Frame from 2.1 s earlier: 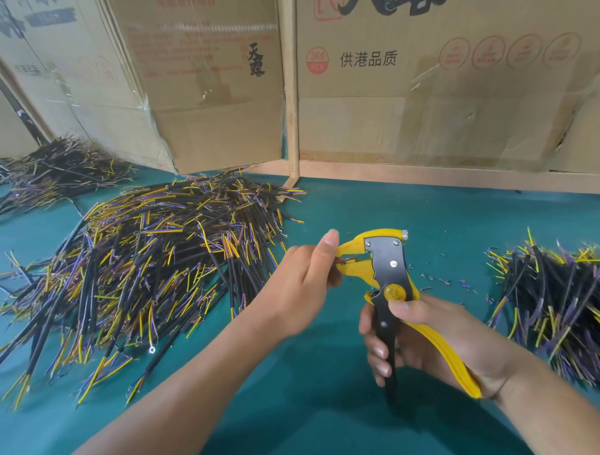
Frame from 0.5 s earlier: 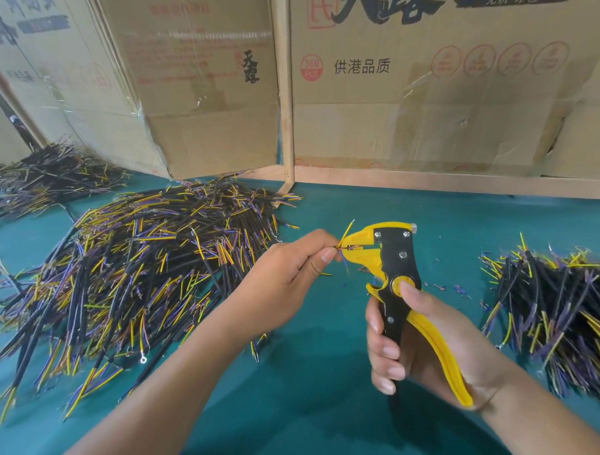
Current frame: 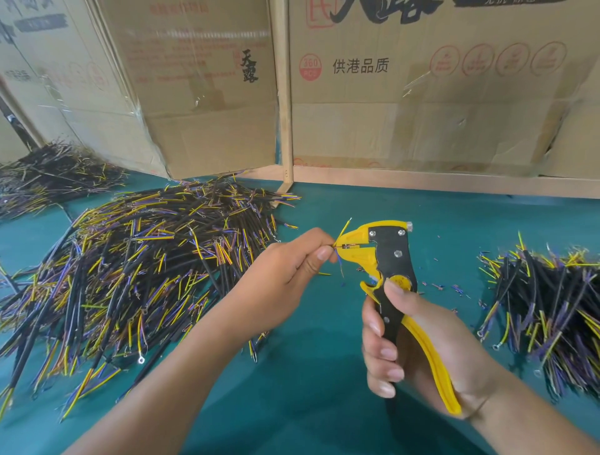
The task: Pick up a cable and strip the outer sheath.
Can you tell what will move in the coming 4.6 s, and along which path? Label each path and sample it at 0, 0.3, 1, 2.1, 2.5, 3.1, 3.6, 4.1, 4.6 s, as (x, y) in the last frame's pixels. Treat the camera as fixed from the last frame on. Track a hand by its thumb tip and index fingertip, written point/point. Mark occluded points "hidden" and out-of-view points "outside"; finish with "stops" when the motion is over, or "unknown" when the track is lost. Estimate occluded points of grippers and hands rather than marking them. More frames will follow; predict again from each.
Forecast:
yellow and black wire stripper: (397, 291) (397, 284) (471, 244) (391, 299) (392, 301) (398, 302) (397, 290) (394, 288) (427, 272)
black cable with coloured wires: (334, 247) (331, 249) (231, 206) (340, 243) (340, 245) (343, 245) (336, 247) (324, 248) (263, 214)
left hand: (329, 244)/(337, 261) (325, 248)/(323, 264) (234, 208)/(236, 227) (338, 246)/(343, 269) (339, 248)/(341, 272) (341, 248)/(343, 274) (334, 247)/(325, 274) (318, 247)/(309, 259) (253, 217)/(251, 229)
right hand: (382, 286)/(377, 333) (390, 274)/(384, 327) (453, 238)/(438, 287) (352, 318)/(345, 323) (353, 311)/(354, 333) (358, 296)/(372, 338) (366, 290)/(381, 330) (361, 293)/(380, 332) (390, 269)/(403, 300)

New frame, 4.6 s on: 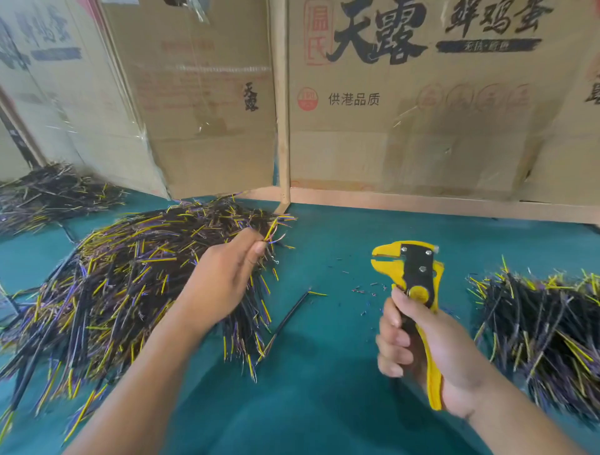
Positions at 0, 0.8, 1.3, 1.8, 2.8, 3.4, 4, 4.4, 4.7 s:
yellow and black wire stripper: (418, 297) (391, 311) (400, 347) (390, 333) (394, 314) (401, 298) (404, 300) stops
black cable with coloured wires: (265, 240) (290, 257) (445, 320) hidden hidden hidden hidden hidden hidden
black cable with ring terminal: hidden hidden hidden hidden hidden (281, 272) (324, 283) (328, 284) (329, 288)
left hand: (255, 243)/(253, 254) (291, 259)/(294, 261) (466, 288)/(446, 295) (426, 252)/(423, 236) (242, 282)/(239, 291) (279, 276)/(284, 266) (329, 277)/(331, 296) (331, 282)/(338, 293) (331, 286)/(338, 288)
right hand: (384, 293)/(396, 323) (364, 316)/(357, 329) (366, 304)/(358, 318) (306, 327)/(310, 336) (368, 327)/(363, 339) (376, 299)/(369, 314) (379, 303)/(372, 317) stops

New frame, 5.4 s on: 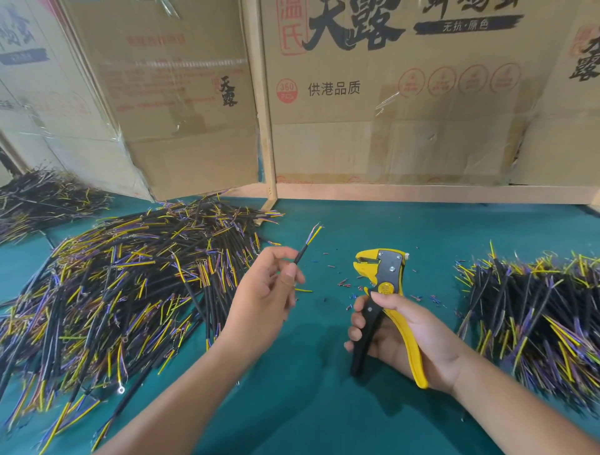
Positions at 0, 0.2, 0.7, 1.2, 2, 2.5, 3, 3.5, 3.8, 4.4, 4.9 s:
black cable with ring terminal: (295, 263) (286, 258) (294, 261) (288, 261) (294, 259) (296, 265) (294, 269) (283, 281) (291, 274) (283, 285) (294, 286)
left hand: (288, 266)/(298, 261) (282, 265)/(292, 251) (290, 267)/(300, 252) (294, 265)/(296, 248) (289, 260)/(301, 255) (294, 267)/(302, 265) (294, 273)/(290, 278) (297, 280)/(289, 278) (286, 280)/(288, 279) (292, 285)/(296, 283) (301, 287)/(301, 285)

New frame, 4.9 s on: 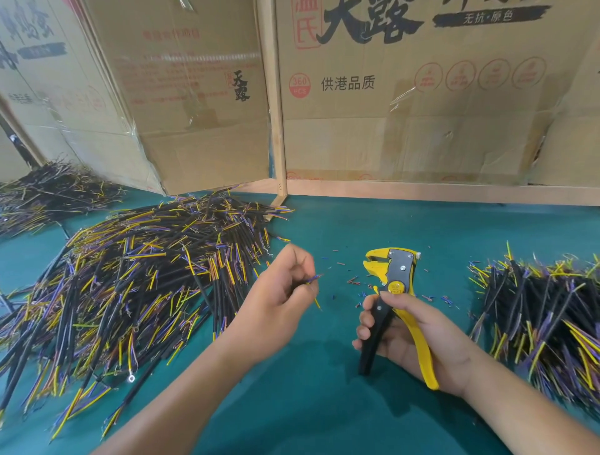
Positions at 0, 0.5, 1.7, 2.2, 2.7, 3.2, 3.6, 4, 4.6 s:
yellow and black wire stripper: (396, 290) (389, 303) (375, 325) (376, 321) (373, 321) (374, 324) (377, 323) (381, 318) (390, 310)
black cable with ring terminal: (304, 281) (295, 277) (316, 284) (314, 280) (300, 268) (317, 279) (321, 279) (311, 289) (304, 287)
left hand: (310, 283)/(311, 280) (310, 277)/(317, 275) (318, 292)/(320, 286) (314, 284)/(315, 284) (302, 263)/(303, 268) (313, 277)/(320, 267) (319, 277)/(326, 267) (322, 277)/(337, 267) (336, 292)/(320, 288)
right hand: (374, 297)/(360, 311) (367, 317)/(353, 327) (353, 341)/(340, 353) (350, 328)/(338, 349) (348, 326)/(335, 344) (347, 331)/(331, 349) (350, 325)/(336, 351) (357, 316)/(344, 346) (368, 311)/(358, 339)

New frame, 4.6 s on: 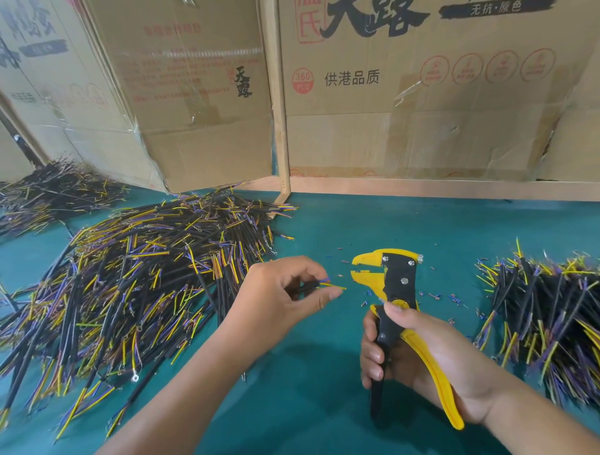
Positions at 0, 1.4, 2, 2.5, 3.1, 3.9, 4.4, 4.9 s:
yellow and black wire stripper: (398, 310) (395, 311) (391, 323) (391, 328) (390, 330) (395, 319) (437, 291) (402, 311)
black cable with ring terminal: (309, 286) (315, 295) (325, 290) (333, 293) (332, 292) (326, 288) (280, 260) (299, 269)
left hand: (342, 291)/(326, 287) (323, 299)/(333, 259) (328, 291)/(343, 263) (325, 292)/(344, 267) (322, 292)/(344, 268) (321, 283)/(344, 283) (271, 261)/(295, 266) (298, 280)/(312, 273)
right hand: (375, 310)/(365, 339) (372, 312)/(364, 342) (370, 330)/(364, 360) (367, 334)/(372, 368) (369, 330)/(371, 372) (373, 317)/(389, 366) (422, 286)/(423, 331) (382, 308)/(374, 343)

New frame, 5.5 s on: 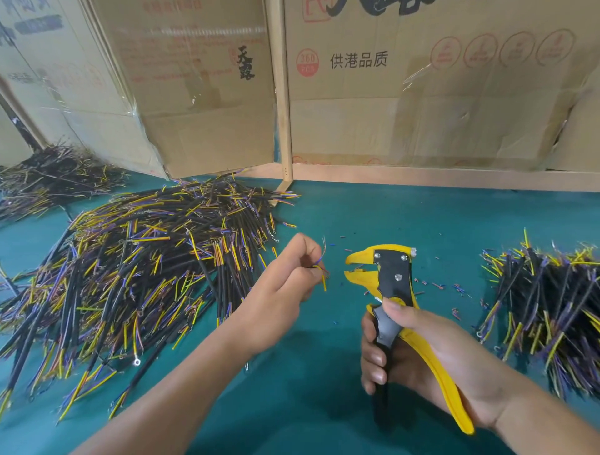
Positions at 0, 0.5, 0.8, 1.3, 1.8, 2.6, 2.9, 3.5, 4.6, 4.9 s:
yellow and black wire stripper: (395, 308) (387, 318) (380, 321) (391, 321) (396, 324) (391, 322) (383, 319) (397, 316) (384, 323) (389, 320)
black cable with ring terminal: (315, 266) (308, 262) (318, 259) (331, 271) (328, 274) (325, 273) (318, 262) (328, 271) stops
left hand: (319, 274)/(315, 272) (314, 274)/(321, 274) (322, 267)/(354, 242) (334, 274)/(354, 237) (330, 280)/(363, 250) (317, 267)/(354, 249) (315, 269)/(320, 271) (322, 276)/(326, 282) (325, 274)/(344, 255) (327, 277)/(344, 257)
right hand: (373, 306)/(365, 339) (367, 321)/(356, 349) (356, 325)/(347, 350) (369, 324)/(355, 352) (369, 328)/(357, 357) (372, 314)/(364, 358) (367, 312)/(351, 351) (380, 301)/(363, 340) (367, 323)/(347, 361) (369, 315)/(356, 357)

